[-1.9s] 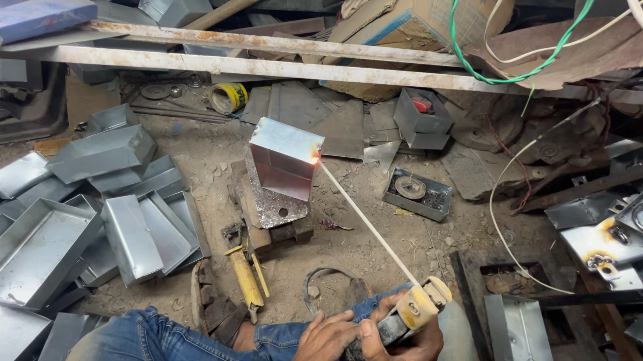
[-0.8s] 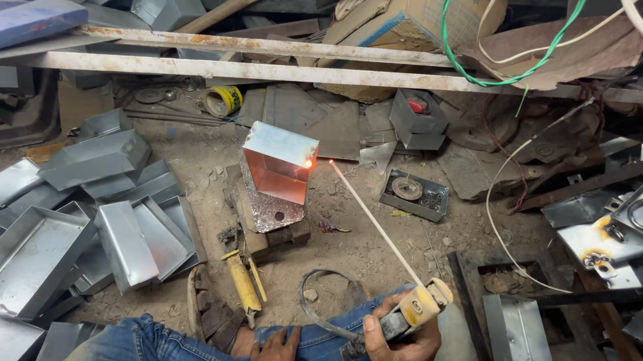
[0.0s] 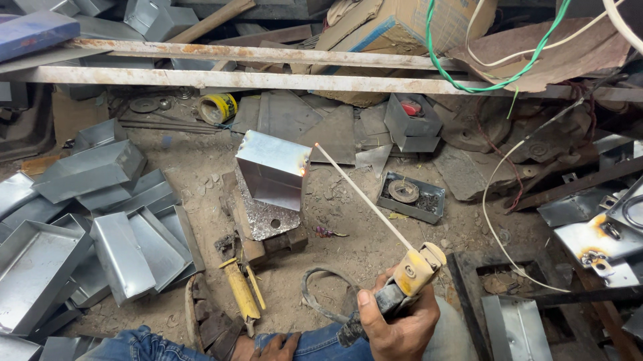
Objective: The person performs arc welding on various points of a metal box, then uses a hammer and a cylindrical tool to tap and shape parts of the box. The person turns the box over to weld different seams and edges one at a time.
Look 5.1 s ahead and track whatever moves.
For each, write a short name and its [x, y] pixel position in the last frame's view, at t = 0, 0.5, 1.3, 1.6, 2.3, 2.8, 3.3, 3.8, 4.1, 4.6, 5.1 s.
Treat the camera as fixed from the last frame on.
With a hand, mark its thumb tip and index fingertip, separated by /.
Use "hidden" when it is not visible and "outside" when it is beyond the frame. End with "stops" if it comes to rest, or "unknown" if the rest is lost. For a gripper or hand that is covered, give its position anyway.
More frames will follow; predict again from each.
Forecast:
open galvanized metal box: [272, 170] [272, 170] [272, 170] [272, 170] [272, 170] [272, 170] [272, 170] [272, 170] [273, 171] [275, 171] [276, 197]
yellow and black electrode holder with welding rod: [406, 281] [405, 281] [407, 280] [404, 278] [435, 285] [406, 269] [386, 255] [389, 253] [393, 252] stops
left hand: [306, 360]/[297, 333] [304, 358]/[297, 333] outside/[296, 336] [304, 360]/[297, 335] [303, 353]/[298, 335] [301, 357]/[298, 332] [308, 334]/[297, 311] [313, 207]/[293, 197] [304, 203]/[298, 201] [277, 207]/[274, 205] [251, 233]/[250, 226]
right hand: [364, 293]/[389, 273] [363, 295]/[387, 277] [365, 294]/[389, 277] [362, 294]/[387, 275] [391, 292]/[412, 275] [374, 276]/[393, 271] [357, 264]/[378, 261] [358, 260]/[380, 259] [360, 259]/[380, 259] stops

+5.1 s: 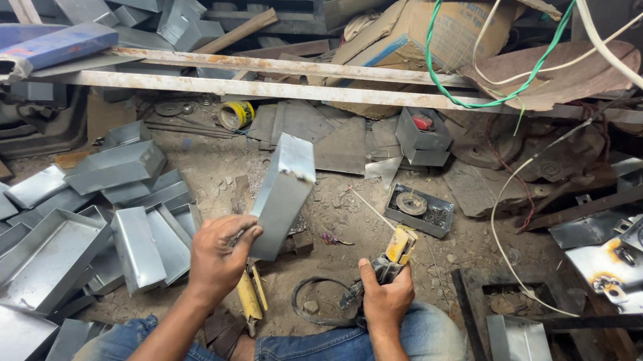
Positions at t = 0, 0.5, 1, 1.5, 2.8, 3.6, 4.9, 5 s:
open galvanized metal box: [282, 196] [286, 215] [255, 215] [250, 206] stops
yellow and black electrode holder with welding rod: [395, 257] [398, 257] [400, 289] [395, 307] [393, 305] [390, 305] [386, 302] [386, 301]
left hand: [258, 229]/[258, 222] [253, 242]/[255, 236] [239, 207]/[240, 209] [237, 196]/[238, 190] stops
right hand: [363, 261]/[383, 262] [366, 261]/[386, 261] [366, 299]/[386, 288] [361, 323]/[380, 305] [361, 323]/[380, 306] [354, 323]/[373, 307] stops

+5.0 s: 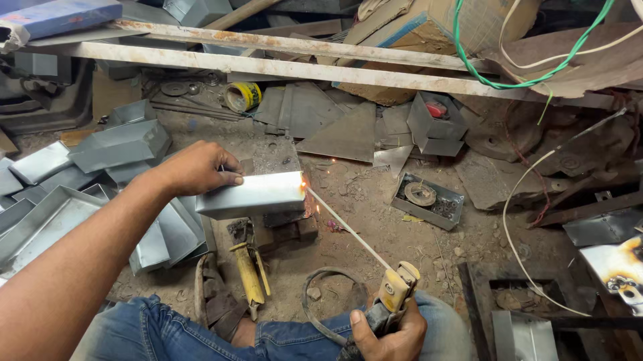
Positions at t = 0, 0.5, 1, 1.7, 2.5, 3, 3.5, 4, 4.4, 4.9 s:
open galvanized metal box: [251, 196] [250, 196] [250, 197] [259, 200] [264, 169] [263, 175] stops
yellow and black electrode holder with welding rod: [392, 296] [415, 299] [410, 293] [409, 282] [408, 278] [403, 285] [393, 304] [385, 309] stops
left hand: [237, 183]/[240, 176] [236, 184]/[238, 177] [237, 184]/[238, 175] [249, 180]/[254, 185] [271, 173]/[266, 167] [291, 210]/[290, 206] outside/[347, 322] outside/[347, 332] outside/[345, 331] outside/[343, 323]
right hand: [357, 314]/[375, 298] [379, 310]/[398, 296] [375, 305]/[393, 291] [374, 291]/[394, 288] [373, 289]/[395, 284] [366, 297]/[386, 289] [355, 317]/[381, 301] [350, 325]/[370, 312] [347, 323]/[368, 308] [347, 321]/[370, 303]

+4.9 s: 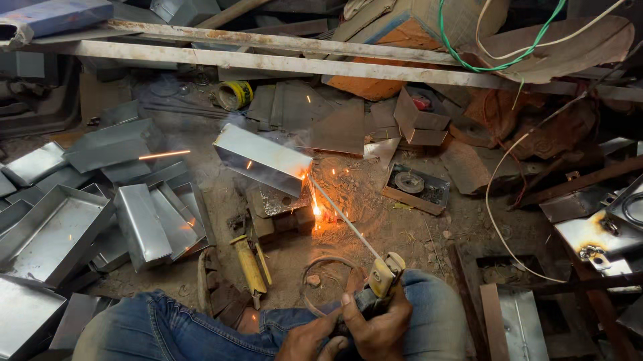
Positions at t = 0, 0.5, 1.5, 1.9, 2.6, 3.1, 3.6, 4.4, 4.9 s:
yellow and black electrode holder with welding rod: [381, 283] [380, 281] [384, 281] [384, 270] [379, 271] [387, 269] [386, 262] stops
left hand: [342, 340]/[343, 303] [342, 340]/[342, 305] [343, 340]/[343, 306] [340, 331]/[337, 303] [338, 330]/[339, 298] [338, 331]/[336, 304] [337, 322]/[335, 297] [338, 319]/[335, 296] [304, 285]/[301, 257]
right hand: [347, 298]/[368, 281] [346, 295]/[366, 281] [350, 293]/[369, 286] [352, 282]/[370, 276] [347, 283]/[365, 276] [353, 280]/[372, 274] [354, 271]/[371, 267] stops

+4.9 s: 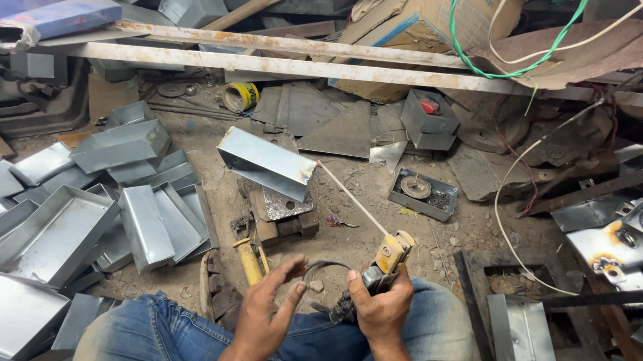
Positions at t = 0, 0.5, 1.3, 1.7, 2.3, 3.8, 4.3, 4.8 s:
yellow and black electrode holder with welding rod: [387, 262] [384, 260] [384, 260] [393, 260] [386, 260] [401, 259] [396, 259] [396, 257]
left hand: [303, 287]/[300, 258] [289, 272]/[283, 244] [289, 273]/[283, 251] [286, 274]/[282, 243] [267, 221]/[259, 182] [262, 208]/[258, 169] [259, 198]/[258, 169] [260, 152]/[260, 152]
right hand: [352, 273]/[370, 269] [351, 273]/[368, 269] [350, 273]/[371, 258] [359, 270]/[379, 265] [351, 271]/[368, 268] [366, 265]/[384, 262] [361, 267]/[378, 264] [360, 266]/[378, 263]

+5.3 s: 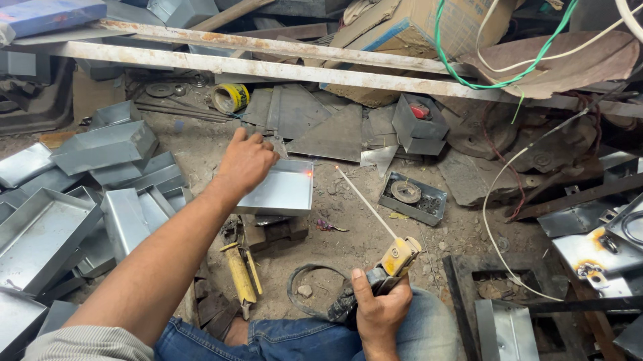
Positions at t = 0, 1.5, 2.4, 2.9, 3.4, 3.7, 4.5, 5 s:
open galvanized metal box: [270, 188] [263, 165] [262, 160] [256, 157] [249, 150] [251, 146] [262, 171] [264, 174]
yellow and black electrode holder with welding rod: [393, 265] [391, 263] [379, 247] [367, 242] stops
left hand: [267, 159]/[273, 157] [280, 149]/[279, 145] [276, 175]/[288, 138] [275, 175]/[282, 137] [267, 167]/[273, 125] [271, 168]/[277, 126] [273, 200]/[282, 178] [288, 196]/[286, 192]
right hand: [357, 271]/[374, 270] [355, 270]/[374, 269] [384, 227]/[379, 231] [371, 225]/[367, 225] [525, 334]/[507, 313] outside unknown

